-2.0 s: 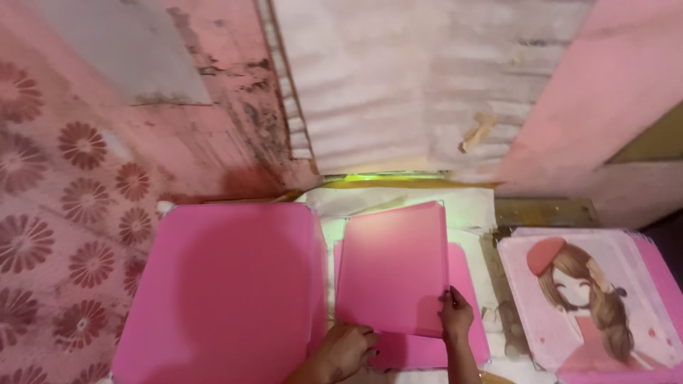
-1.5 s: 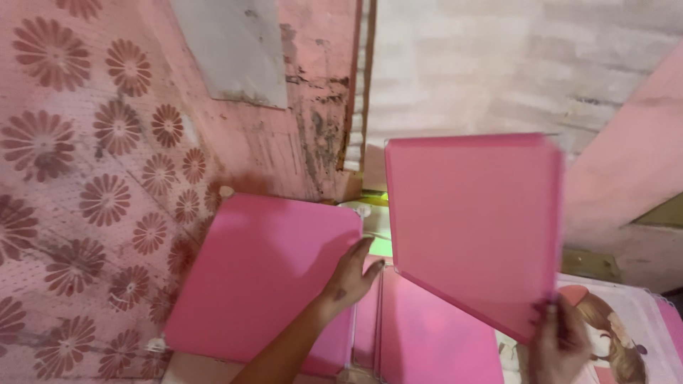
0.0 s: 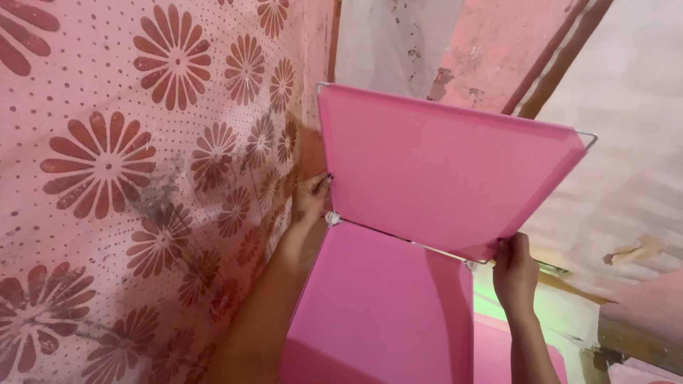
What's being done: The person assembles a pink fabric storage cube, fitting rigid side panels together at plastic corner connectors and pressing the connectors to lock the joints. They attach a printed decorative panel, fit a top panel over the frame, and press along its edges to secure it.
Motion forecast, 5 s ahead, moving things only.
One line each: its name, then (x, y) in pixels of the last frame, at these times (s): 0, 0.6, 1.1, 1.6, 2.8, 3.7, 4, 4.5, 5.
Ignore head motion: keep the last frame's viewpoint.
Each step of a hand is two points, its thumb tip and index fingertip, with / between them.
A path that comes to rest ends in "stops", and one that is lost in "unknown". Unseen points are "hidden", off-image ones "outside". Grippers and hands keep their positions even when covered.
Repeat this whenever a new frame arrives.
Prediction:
pink square panel: (432, 174) (430, 178) (429, 178) (424, 183) (413, 184) (410, 184) (412, 183) (424, 176) (422, 178)
left hand: (328, 179)/(330, 170) (327, 182)/(328, 173) (323, 189)/(327, 181) (329, 194)/(327, 178) (573, 177)/(598, 152) (562, 180)/(589, 153) (516, 197)/(549, 168) (322, 199)/(321, 187) (317, 199)/(328, 195)
right hand: (504, 240)/(504, 238) (500, 240)/(500, 238) (503, 238)/(503, 237) (497, 242)/(495, 234) (471, 274)/(481, 260) (469, 272)/(476, 260) (469, 260)/(479, 252) (389, 210)/(391, 200) (346, 123)/(336, 83)

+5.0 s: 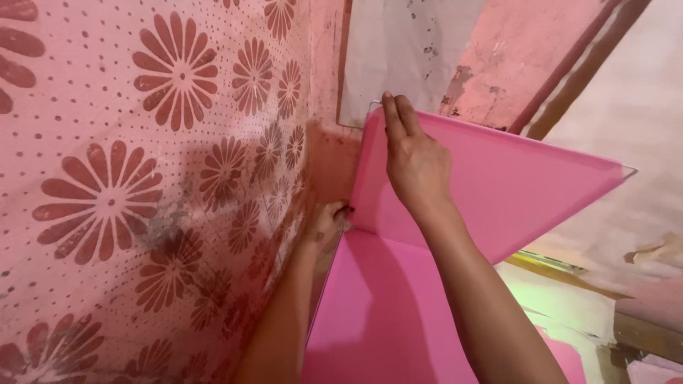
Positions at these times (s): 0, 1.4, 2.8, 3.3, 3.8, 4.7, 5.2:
pink square panel: (464, 190) (460, 195) (456, 211) (449, 207) (441, 204) (428, 201) (416, 239)
white round plastic connector: hidden (495, 304) (678, 203) (679, 205) (674, 210) (672, 213) outside
left hand: (348, 207)/(359, 203) (460, 268)/(463, 258) (638, 200)/(627, 200) (638, 202)/(630, 201) (633, 202)/(627, 203) (636, 203)/(632, 208) (626, 212)/(659, 181)
right hand: (398, 137)/(391, 94) (487, 306)/(502, 290) outside outside outside outside outside

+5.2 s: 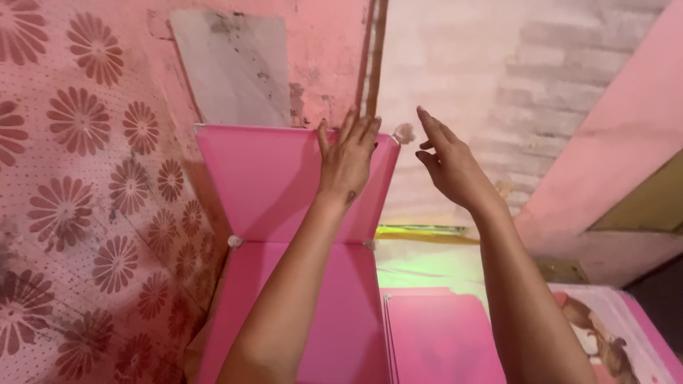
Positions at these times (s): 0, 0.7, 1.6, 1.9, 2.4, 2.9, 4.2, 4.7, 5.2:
pink square panel: (299, 187) (299, 187) (299, 187) (299, 187) (299, 187) (299, 187) (343, 172) (348, 174) (349, 176)
white round plastic connector: hidden hidden hidden hidden (497, 348) (475, 276) (191, 101) stops
left hand: (366, 139)/(378, 113) (484, 338)/(485, 335) outside outside (497, 341)/(497, 331) (472, 268)/(482, 271) (188, 101)/(187, 84) (192, 97)/(190, 77) (199, 99)/(201, 86)
right hand: (418, 156)/(417, 112) (499, 346)/(497, 338) outside/(523, 375) outside/(517, 374) (488, 356)/(495, 344) (479, 297)/(481, 278) (261, 112)/(254, 103) stops

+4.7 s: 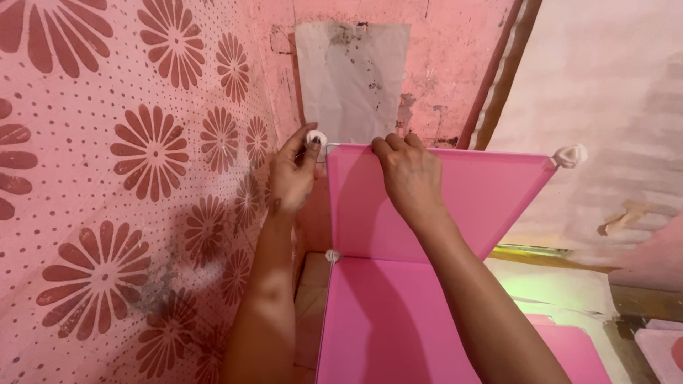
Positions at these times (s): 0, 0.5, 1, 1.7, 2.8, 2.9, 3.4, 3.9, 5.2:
pink square panel: (443, 205) (444, 207) (442, 210) (442, 208) (407, 197) stops
pink square panel: (568, 357) (568, 357) (568, 357) (568, 357) (568, 357) (568, 357) (566, 382) (558, 379) (670, 320)
white round plastic connector: (316, 140) (319, 141) (319, 145) (320, 148) hidden hidden hidden hidden (311, 126)
left hand: (319, 140)/(315, 119) (326, 142)/(325, 127) (323, 149)/(326, 144) (325, 151)/(324, 144) (549, 382)/(550, 368) outside/(556, 381) outside/(551, 382) outside outside
right hand: (386, 155)/(379, 148) (387, 156)/(378, 150) (384, 158)/(375, 152) (384, 161)/(376, 153) outside outside outside outside outside

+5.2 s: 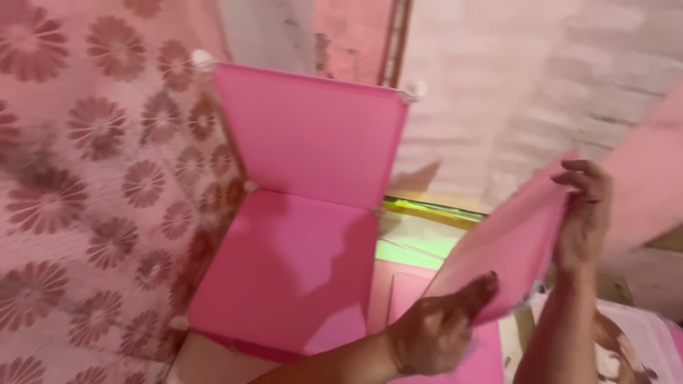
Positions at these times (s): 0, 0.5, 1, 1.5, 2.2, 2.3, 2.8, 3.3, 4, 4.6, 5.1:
pink square panel: (502, 251) (374, 265) (164, 211) (43, 175) (74, 175) (73, 176) (50, 175) (50, 179) stops
left hand: (467, 318)/(488, 285) (282, 167)/(297, 159) (204, 80)/(212, 62) (68, 103)/(118, 138) (110, 110)/(119, 132) (108, 109)/(120, 132) (85, 125)/(115, 145) (83, 132)/(113, 151) (86, 136)/(118, 156) (91, 136)/(117, 154) (91, 140)/(118, 156)
right hand: (568, 190)/(568, 174) (470, 150)/(449, 164) (222, 87)/(237, 121) (159, 69)/(150, 83) (151, 86)/(155, 79) (153, 78)/(155, 78) (137, 78)/(150, 89) (132, 77)/(153, 95) (132, 83)/(154, 97) stops

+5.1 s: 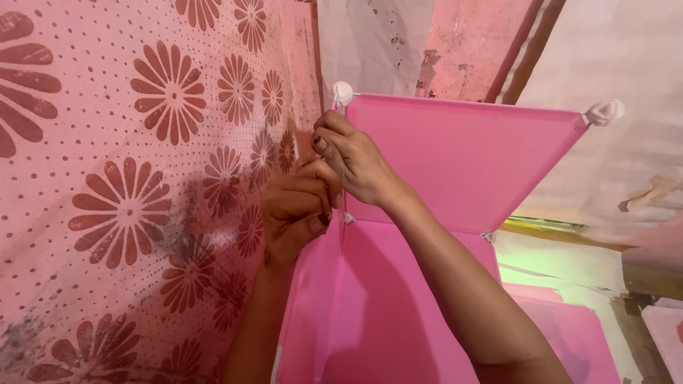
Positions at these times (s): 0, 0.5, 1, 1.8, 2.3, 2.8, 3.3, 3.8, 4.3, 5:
pink square panel: (313, 277) (313, 277) (317, 260) (326, 241) (327, 243) (323, 247) (319, 249) (317, 244) (323, 248) (322, 248)
left hand: (325, 220)/(321, 226) (324, 220)/(320, 225) (300, 91)/(306, 64) (333, 81)/(340, 76) (332, 82)/(341, 76) (331, 81)/(339, 76) (333, 81)/(339, 75) (335, 79)/(342, 73) (333, 80)/(339, 75) (346, 81)/(353, 77)
right hand: (314, 139)/(318, 148) (315, 140)/(320, 148) (318, 135)/(319, 143) (326, 128)/(321, 138) stops

